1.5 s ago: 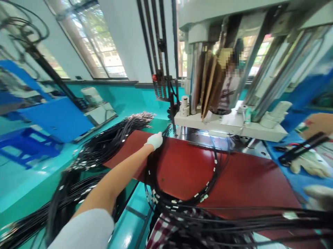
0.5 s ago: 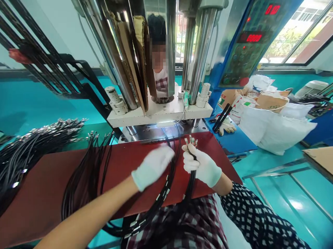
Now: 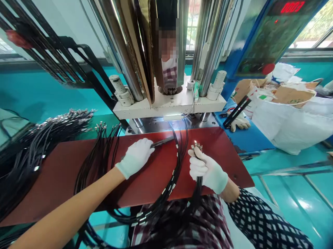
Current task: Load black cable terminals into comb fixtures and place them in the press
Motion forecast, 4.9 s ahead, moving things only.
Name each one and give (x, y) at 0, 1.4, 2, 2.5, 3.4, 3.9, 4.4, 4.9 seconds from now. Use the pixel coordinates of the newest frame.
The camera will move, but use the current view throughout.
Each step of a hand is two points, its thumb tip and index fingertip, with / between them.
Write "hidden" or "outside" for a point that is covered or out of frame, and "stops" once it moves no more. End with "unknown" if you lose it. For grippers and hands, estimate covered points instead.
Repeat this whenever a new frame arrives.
bundle of black cables with metal terminals: (194, 204) (170, 205) (170, 204) (168, 205) (166, 203) stops
left hand: (153, 147)/(151, 146) (170, 139)/(167, 150) (169, 142)/(167, 154) (169, 143)/(166, 156) (168, 144)/(165, 156) (167, 144)/(165, 155) (168, 144)/(164, 156) (171, 148)/(164, 157)
right hand: (194, 148)/(191, 151) (164, 167)/(167, 171) (168, 165)/(165, 166) (163, 166)/(166, 171) (164, 171)/(168, 176) (171, 164)/(169, 167) (170, 166)/(174, 172) (163, 167)/(167, 170)

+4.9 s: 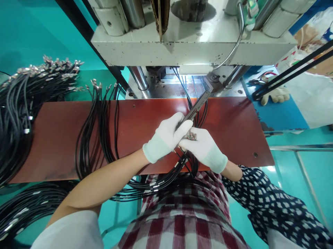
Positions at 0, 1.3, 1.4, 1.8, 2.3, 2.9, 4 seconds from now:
long metal comb fixture bar: (184, 122) (185, 121) (185, 122) (182, 126) (184, 128) (186, 136) (184, 132)
left hand: (193, 121)/(181, 130) (192, 121)/(180, 131) (192, 121)/(181, 131) (191, 118)/(184, 131) (193, 120)/(185, 135) (197, 131)/(190, 143) (193, 124)/(188, 137)
right hand: (180, 142)/(184, 145) (184, 136)/(192, 142) (184, 136)/(189, 142) (189, 148)/(190, 141) (202, 142)/(196, 144) (191, 139)/(195, 156) (220, 134)/(212, 136)

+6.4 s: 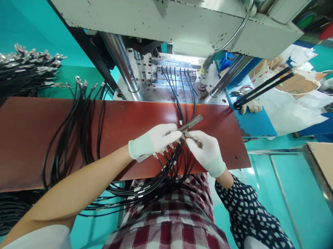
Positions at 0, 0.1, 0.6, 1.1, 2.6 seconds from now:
bundle of black cables with metal terminals: (172, 185) (172, 185) (170, 186) (167, 187) (155, 189)
right hand: (188, 139)/(185, 137) (190, 138)/(186, 137) (190, 136)/(189, 139) (181, 142)/(183, 145) (166, 154)/(168, 155)

